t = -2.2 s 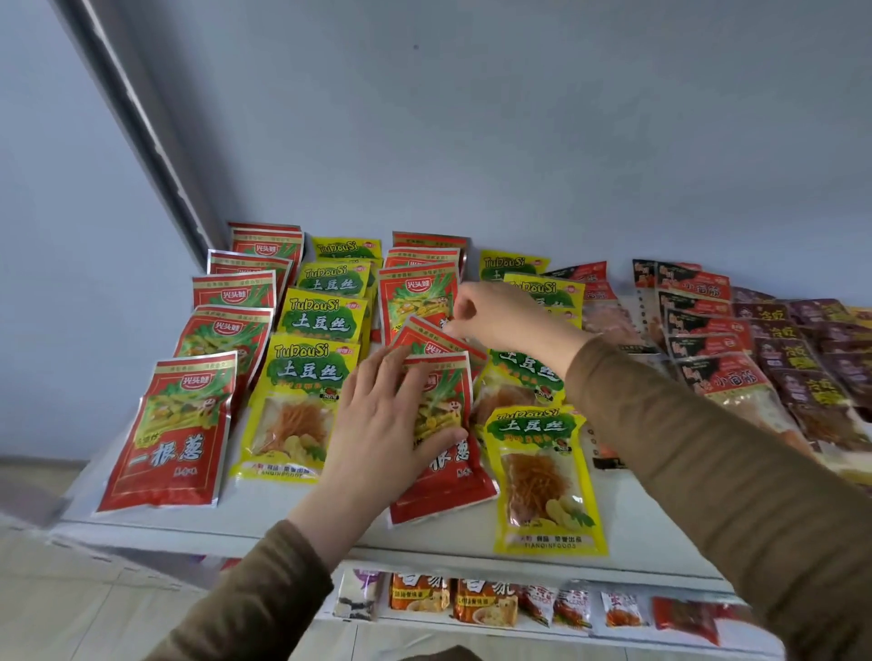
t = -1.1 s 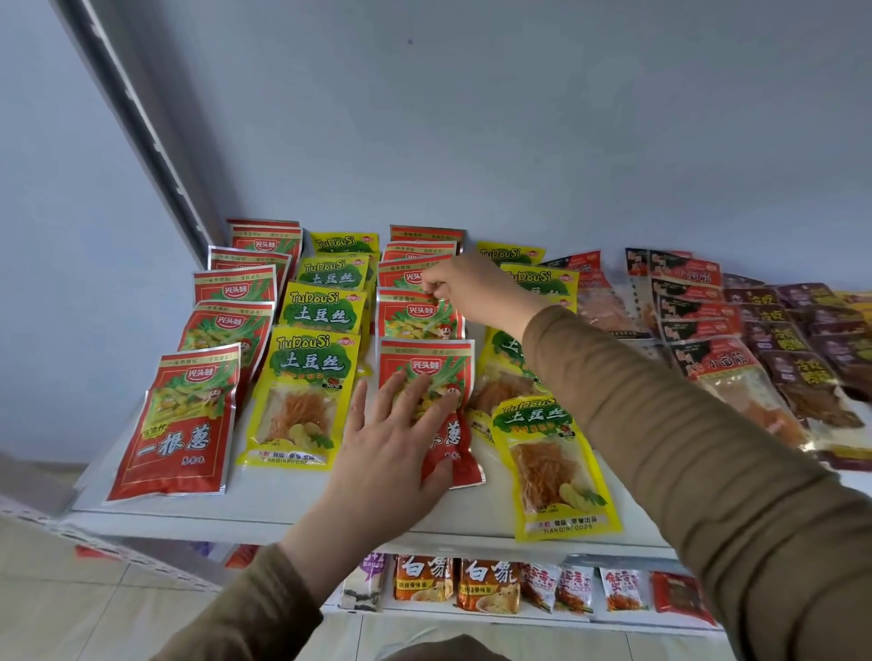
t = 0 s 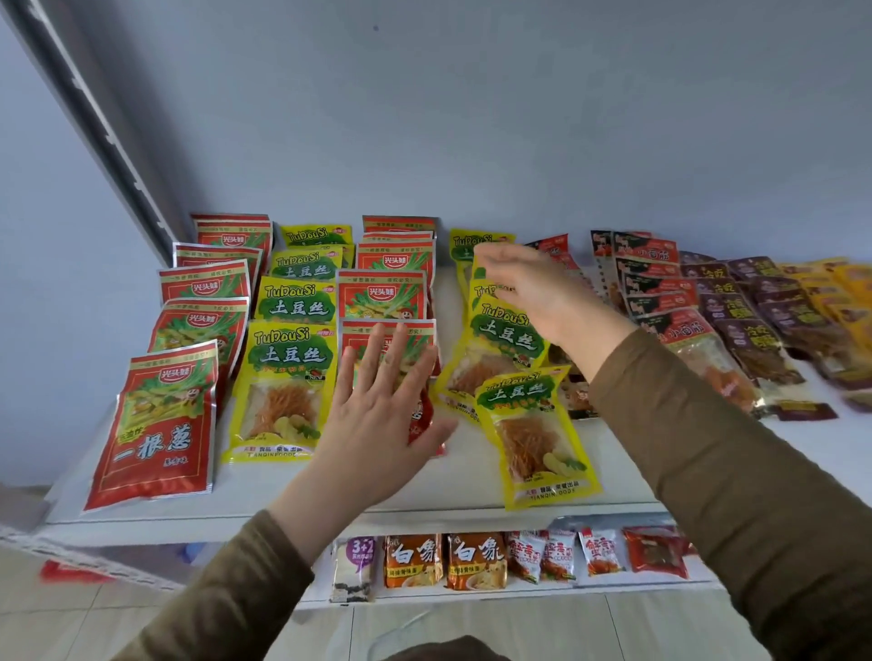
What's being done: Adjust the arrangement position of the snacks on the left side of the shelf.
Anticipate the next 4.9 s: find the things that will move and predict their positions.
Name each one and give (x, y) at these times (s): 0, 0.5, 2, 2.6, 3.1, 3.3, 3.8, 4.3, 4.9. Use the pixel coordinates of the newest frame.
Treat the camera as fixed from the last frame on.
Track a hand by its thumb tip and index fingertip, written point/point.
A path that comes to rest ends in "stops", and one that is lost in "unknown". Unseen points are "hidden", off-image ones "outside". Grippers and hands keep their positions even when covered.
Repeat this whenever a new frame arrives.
yellow shredded potato packet: (537, 439) (533, 426) (516, 404) (503, 406) (504, 404) (504, 405) (499, 388) (504, 390) (497, 398)
yellow shredded potato packet: (490, 357) (558, 346) (535, 308) stops
yellow shredded potato packet: (477, 244) (477, 244) (477, 244) (477, 246) (460, 242) (460, 238) (462, 228) stops
left hand: (454, 410)/(432, 339) (583, 445)/(544, 393) (560, 419)/(529, 355) (546, 421)/(505, 341) (541, 418)/(504, 339) (540, 417)/(506, 337) (536, 398)/(506, 321) (543, 390)/(508, 329) (529, 393)/(497, 367)
right hand: (484, 264)/(474, 247) (533, 315)/(539, 298) (509, 282)/(509, 256) (502, 266)/(494, 269) (469, 262)/(479, 268) (473, 267)/(491, 261) (471, 256)/(487, 261) (500, 248)/(498, 228) (506, 289)/(500, 273)

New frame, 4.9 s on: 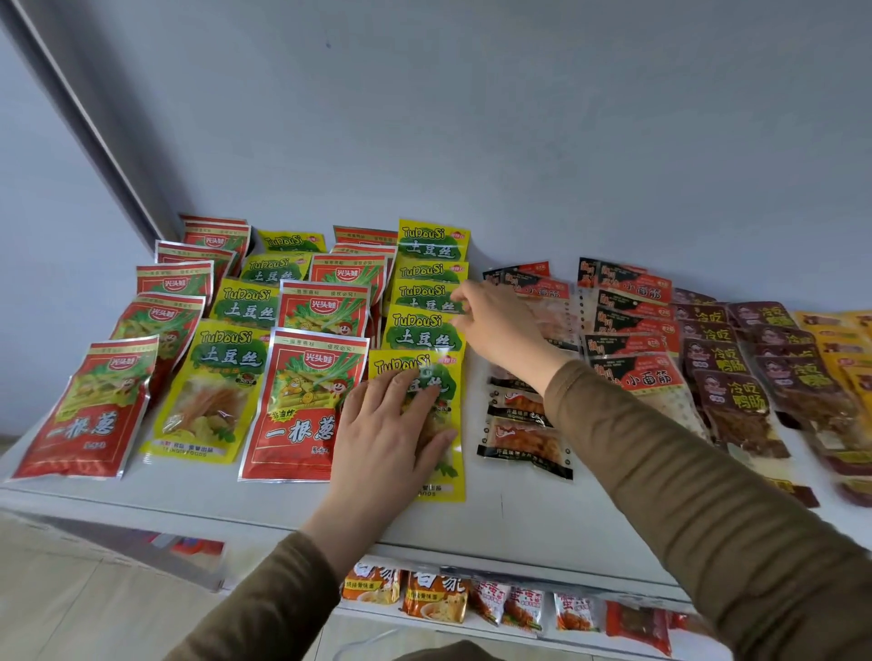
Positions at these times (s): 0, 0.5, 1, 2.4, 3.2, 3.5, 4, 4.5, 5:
yellow shredded potato packet: (422, 425) (424, 423) (414, 414) (405, 424) stops
red and black gluten strip packet: (525, 440) (525, 440) (525, 440) (525, 440) (542, 422) (548, 418) (543, 416) (536, 400) (533, 396)
left hand: (448, 425)/(428, 393) (451, 453)/(449, 398) (441, 446)/(432, 394) (470, 434)/(464, 386) (596, 393)/(542, 351) (606, 398)/(550, 370) (615, 439)/(552, 368) (607, 425)/(545, 359) (598, 432)/(547, 376)
right hand: (456, 312)/(455, 295) (450, 314)/(447, 302) (434, 340)/(425, 334) (533, 290)/(536, 275) (594, 274)/(577, 298) (590, 260)/(572, 282) (560, 276)/(553, 287) (539, 319)/(543, 311) (539, 288)/(532, 282)

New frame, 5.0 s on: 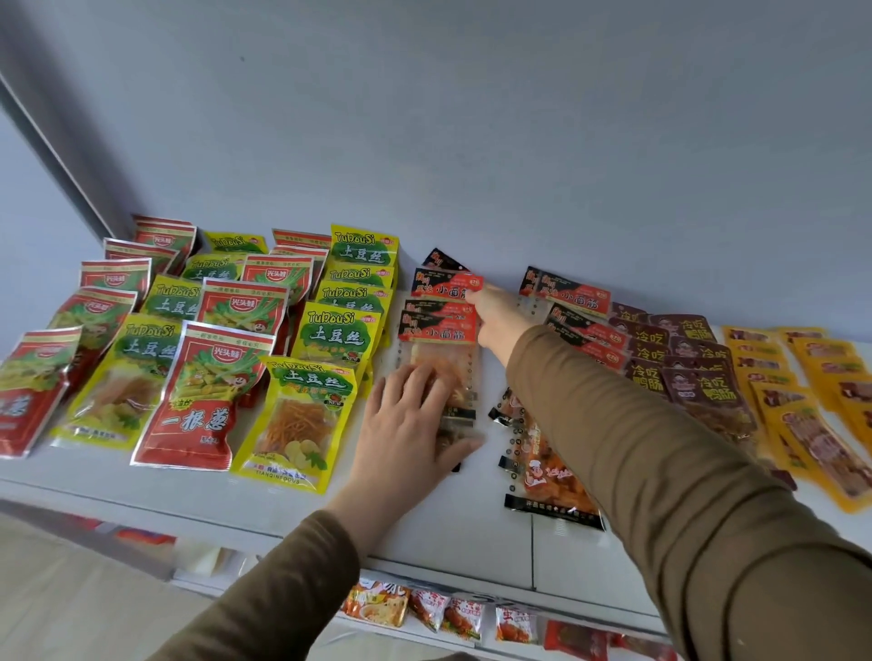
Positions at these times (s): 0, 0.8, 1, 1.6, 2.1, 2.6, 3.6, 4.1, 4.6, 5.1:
red and black gluten strip packet: (433, 398) (424, 392) (423, 391) (420, 416) (404, 444) (411, 439) (412, 438) (411, 452) stops
red and black gluten strip packet: (439, 315) (439, 315) (439, 315) (429, 328) (424, 337) (424, 337) (403, 351) (398, 371) (389, 358) (389, 358)
red and black gluten strip packet: hidden hidden hidden (397, 302) (397, 302) (397, 302) (397, 302) (397, 302) (402, 330) (412, 326)
red and black gluten strip packet: (446, 263) (450, 249) (442, 250) (422, 264) stops
left hand: (482, 435)/(446, 379) (482, 451)/(437, 364) (476, 450)/(444, 367) (450, 487)/(429, 415) (438, 462)/(421, 407) (444, 452)/(431, 396) (445, 452)/(427, 388) (445, 468)/(427, 411) stops
right hand: (464, 294)/(458, 288) (449, 291)/(448, 288) (450, 291)/(449, 281) (448, 306)/(446, 298) (449, 325)/(447, 309) (458, 313)/(470, 292) (443, 332)/(437, 333) (441, 364)/(447, 362) (424, 345)/(448, 331) (439, 332)/(457, 309)

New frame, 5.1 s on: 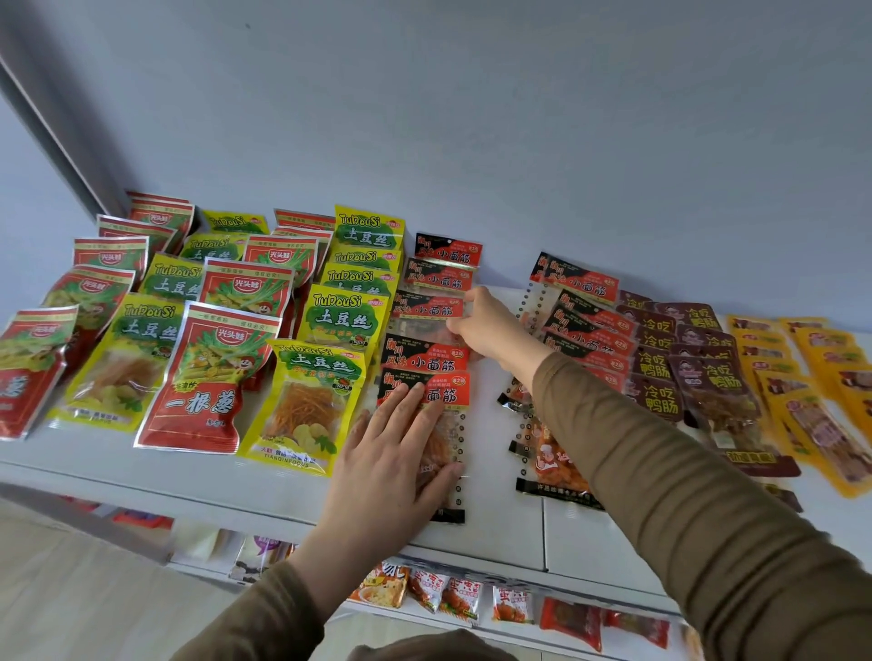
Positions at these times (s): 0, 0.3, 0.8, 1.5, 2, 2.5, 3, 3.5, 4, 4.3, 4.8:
red and black gluten strip packet: (422, 440) (425, 432) (428, 424) (425, 418) (425, 419) (428, 418) (426, 417) (426, 419) (423, 410) (417, 392) (420, 394)
red and black gluten strip packet: (426, 354) (426, 354) (426, 354) (426, 354) (426, 354) (426, 354) (426, 354) (426, 354) (433, 330) (430, 315) (428, 322)
red and black gluten strip packet: (428, 309) (432, 303) (437, 296) (440, 306) (444, 295) (437, 279) (444, 284) (433, 288) (436, 287) (436, 280) (433, 292)
left hand: (456, 458)/(435, 398) (463, 446)/(441, 386) (464, 439)/(442, 380) (460, 431)/(439, 373) (460, 432)/(438, 375) (460, 434)/(439, 376) (459, 432)/(437, 376) (460, 434)/(436, 369) (459, 422)/(432, 365) (446, 399)/(428, 352) (445, 421)/(430, 374)
right hand: (447, 317)/(465, 295) (456, 318)/(468, 288) (452, 296)/(457, 291) (494, 300)/(482, 293) (480, 284)/(478, 288) (476, 238)/(480, 263) (459, 295)/(480, 260) (450, 288)/(459, 279) (452, 303)/(453, 292) (453, 302)/(454, 293) (453, 308)/(451, 303)

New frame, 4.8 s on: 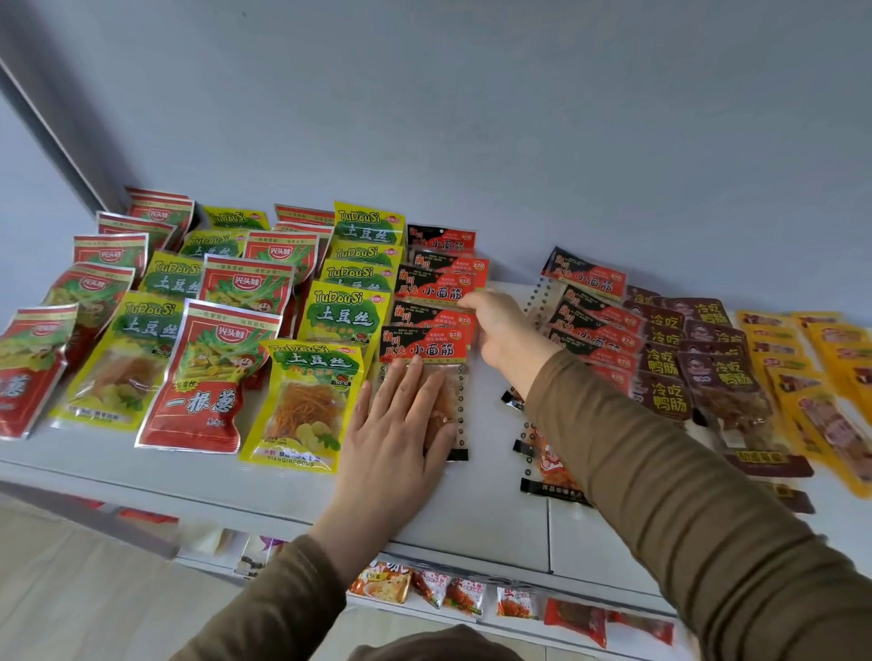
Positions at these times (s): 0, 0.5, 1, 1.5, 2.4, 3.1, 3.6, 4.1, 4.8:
red and black gluten strip packet: (422, 393) (424, 392) (415, 405) (409, 411) stops
stack of red and black gluten packets: (591, 343) (591, 343) (591, 343) (589, 382) (632, 359) (572, 354) (556, 349) (544, 347) (541, 355)
left hand: (448, 420)/(433, 372) (446, 423)/(433, 376) (435, 440)/(437, 386) (576, 431)/(567, 369) (631, 414)/(598, 351) (575, 417)/(559, 360) (577, 403)/(551, 345) (572, 413)/(547, 355) (566, 443)/(541, 382)
right hand: (456, 304)/(454, 299) (455, 297)/(457, 290) (460, 298)/(471, 270) (643, 302)/(657, 285) (604, 307)/(607, 293) (566, 296)/(564, 284) (547, 299)/(542, 299) (539, 288)/(546, 271) (554, 277)/(561, 270)

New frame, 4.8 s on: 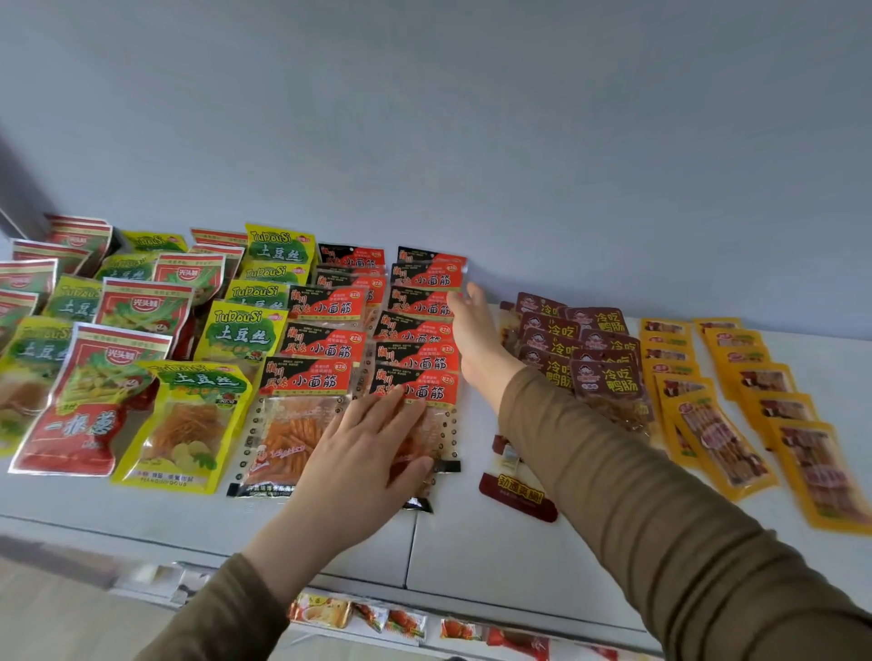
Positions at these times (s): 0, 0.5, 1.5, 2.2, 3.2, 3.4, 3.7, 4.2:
stack of maroon duck snack packets: (545, 357) (545, 357) (545, 357) (545, 357) (575, 392) (592, 392) (584, 387) (562, 390)
left hand: (429, 455)/(422, 394) (450, 440)/(443, 382) (416, 449)/(417, 393) (453, 443)/(455, 384) (580, 398)/(569, 354) (570, 400)/(554, 358) (569, 393)/(552, 348) (560, 423)/(539, 368)
right hand: (452, 291)/(468, 283) (450, 321)/(475, 299) (445, 414)/(465, 379) (454, 302)/(449, 279) (582, 354)/(570, 316) (602, 356)/(591, 312) (593, 324)/(589, 288) (555, 318)/(555, 291)

